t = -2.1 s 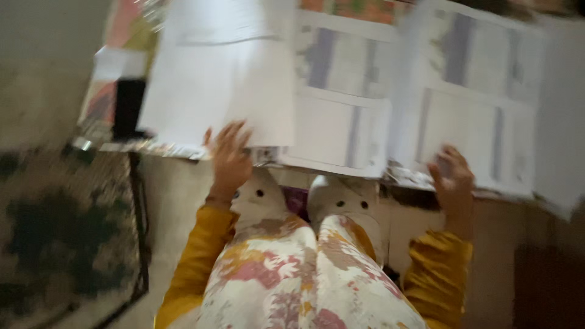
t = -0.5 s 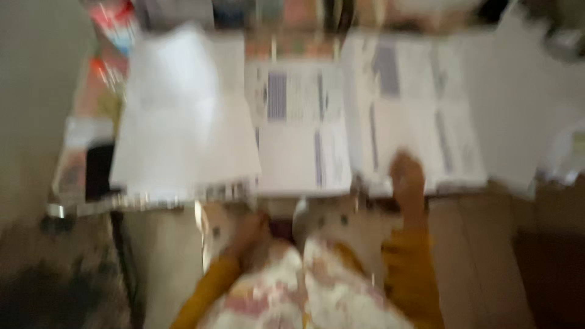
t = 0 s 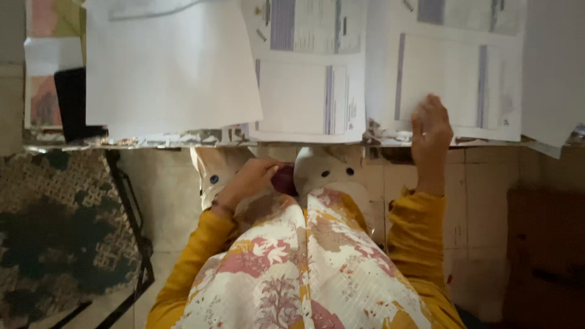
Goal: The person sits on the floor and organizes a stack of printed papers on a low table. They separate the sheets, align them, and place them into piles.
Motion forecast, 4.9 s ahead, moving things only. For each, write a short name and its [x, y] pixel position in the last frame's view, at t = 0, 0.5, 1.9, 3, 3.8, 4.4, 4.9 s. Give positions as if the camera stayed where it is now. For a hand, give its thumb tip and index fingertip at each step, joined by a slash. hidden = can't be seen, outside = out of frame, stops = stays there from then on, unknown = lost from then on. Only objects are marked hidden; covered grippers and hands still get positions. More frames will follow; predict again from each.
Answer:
white sheet with printed table: [169, 44] [169, 44] [167, 35] [153, 31] [161, 41] [162, 37] [174, 31]
left hand: [278, 171]/[283, 167] [296, 211]/[275, 104] [234, 135]/[219, 116] [211, 136]/[200, 125] [193, 93]/[190, 95] [212, 136]/[201, 127] [224, 113]/[236, 87]
right hand: [416, 119]/[425, 107] [345, 227]/[356, 112] [414, 143]/[429, 125] [224, 58]/[232, 54] [410, 129]/[424, 122] [417, 128]/[425, 120] [409, 145]/[422, 119]

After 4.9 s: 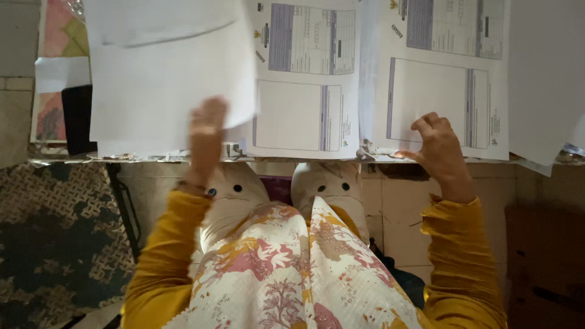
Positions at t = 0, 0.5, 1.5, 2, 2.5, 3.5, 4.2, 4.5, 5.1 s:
white sheet with printed table: [174, 48] [305, 63] hidden hidden hidden hidden hidden hidden hidden
white sheet with printed table: hidden [171, 52] [164, 48] [296, 57] [300, 68] hidden hidden hidden hidden
white sheet with printed table: hidden hidden hidden [165, 52] [165, 52] [171, 51] [302, 69] [284, 71] hidden
purple printed form: [446, 58] [445, 59] [301, 69] hidden hidden hidden hidden hidden hidden
purple printed form: hidden hidden [442, 57] [442, 57] [432, 58] [304, 76] hidden hidden hidden
purple printed form: hidden hidden hidden hidden hidden [442, 61] [442, 58] [380, 48] [303, 75]
left hand: [220, 126]/[232, 101] [322, 148]/[333, 125] [189, 132]/[197, 106] [310, 138]/[324, 116] [320, 158]/[322, 132] [208, 129]/[217, 107] [327, 158]/[325, 129] [279, 140]/[278, 134] [200, 136]/[203, 118]
right hand: [401, 159]/[413, 134] [417, 137]/[414, 130] [268, 149]/[259, 129] [395, 161]/[407, 133] [391, 126]/[378, 111] [370, 146]/[385, 120] [409, 138]/[398, 119] [345, 121]/[328, 110] [273, 160]/[268, 132]

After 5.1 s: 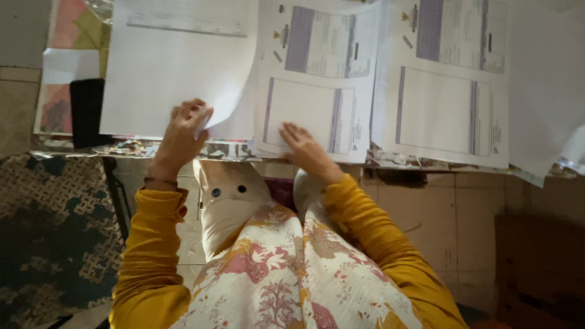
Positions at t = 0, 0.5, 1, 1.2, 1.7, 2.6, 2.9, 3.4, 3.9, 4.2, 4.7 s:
white sheet with printed table: [181, 48] [298, 61] [316, 75] [313, 78] [305, 80] stops
left hand: [211, 135]/[214, 117] [309, 148]/[322, 128] [318, 173]/[323, 146] [324, 169]/[325, 145] [282, 157]/[280, 153] [183, 161]/[184, 159] [212, 168]/[212, 169] [73, 151]/[81, 153] [217, 145]/[215, 144] [245, 152]/[232, 125] [225, 130]/[219, 128]
right hand: [281, 161]/[278, 133] [405, 166]/[416, 138] [412, 161]/[422, 140] [430, 133]/[433, 132] [414, 169]/[425, 149] [435, 120]/[438, 121] [400, 135]/[402, 136] [419, 144]/[425, 140] [414, 171]/[427, 155] [420, 171]/[431, 157] [421, 165]/[430, 147]

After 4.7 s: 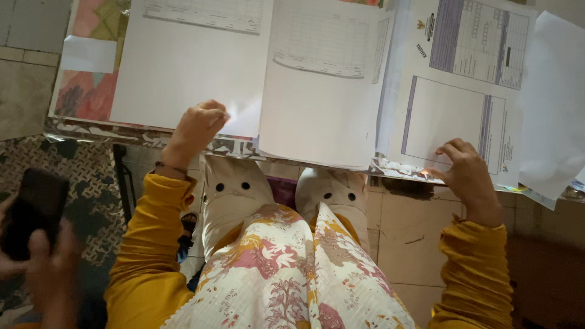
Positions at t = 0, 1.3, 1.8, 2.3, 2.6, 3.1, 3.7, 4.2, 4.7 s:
purple printed form: [464, 84] [464, 83] [394, 70] [326, 82] [327, 82] [328, 80] [326, 83] [326, 70] [325, 70]
left hand: [233, 126]/[227, 124] [209, 123]/[220, 93] [211, 118]/[216, 92] [210, 118]/[215, 94] [217, 124]/[215, 97] [259, 164]/[254, 158] [265, 155]/[251, 152] [261, 132]/[247, 130] [269, 144]/[248, 134]
right hand: [427, 177]/[438, 160] [433, 156]/[434, 150] [355, 137]/[343, 124] [297, 147]/[288, 131] [294, 149]/[286, 132] [355, 176]/[368, 163] [364, 163]/[373, 154] [330, 176]/[330, 169] [315, 186]/[312, 171]

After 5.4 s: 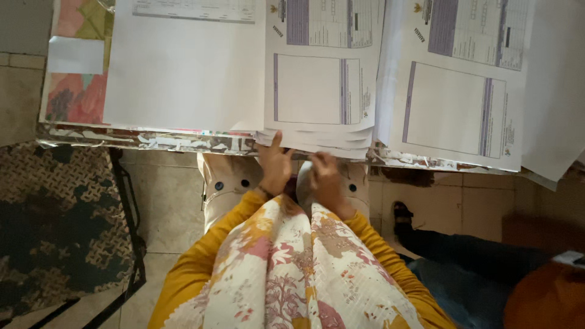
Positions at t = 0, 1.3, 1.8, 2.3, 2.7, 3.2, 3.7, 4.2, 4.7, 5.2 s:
white sheet with printed table: [186, 38] [186, 38] [186, 38] [188, 38] [189, 26] [183, 27] stops
purple printed form: [322, 51] [322, 58] stops
left hand: [281, 131]/[268, 133] [273, 131]/[265, 130] [276, 129]/[264, 122] [166, 117]/[186, 129] [188, 107]/[194, 101] [171, 104]/[184, 100] [281, 133]/[257, 115] [258, 126]/[251, 128] [250, 133]/[246, 131] [258, 138]/[248, 131]
right hand: [311, 171]/[308, 158] [293, 151]/[296, 131] [277, 150]/[284, 127] [261, 99]/[263, 87] [241, 97]/[259, 84] [231, 110]/[250, 80] [342, 160]/[353, 143] [353, 157]/[372, 141] [346, 164]/[349, 163] [301, 175]/[304, 150]

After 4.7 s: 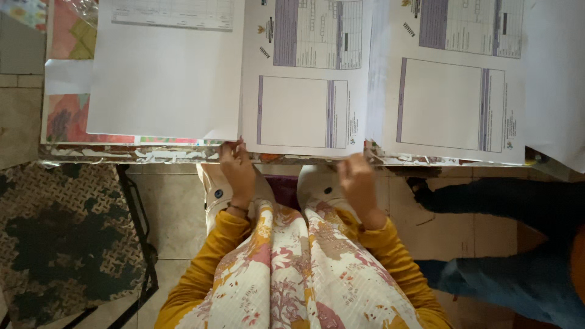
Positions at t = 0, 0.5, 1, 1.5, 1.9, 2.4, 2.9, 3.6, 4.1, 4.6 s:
purple printed form: [306, 73] [306, 69] [306, 64] [307, 67] [305, 60] [305, 54] [303, 55] [299, 55] stops
stack of collated forms: [306, 75] [306, 71] [307, 66] [307, 69] [305, 61] [305, 56] [303, 57] [299, 56] stops
left hand: [242, 145]/[238, 144] [251, 149]/[241, 143] [260, 146]/[246, 137] [260, 139]/[241, 140] [262, 145]/[247, 138] [282, 142]/[277, 135] [261, 144]/[245, 136] [256, 153]/[246, 136] [206, 151]/[205, 146] [215, 157]/[211, 144]
right hand: [340, 170]/[344, 168] [297, 182]/[298, 158] [298, 183]/[301, 158] [298, 180]/[304, 152] [298, 173]/[304, 146] [335, 165]/[346, 147] [338, 162]/[348, 144] [265, 133]/[268, 113] [292, 141]/[295, 124] [356, 146]/[358, 131]

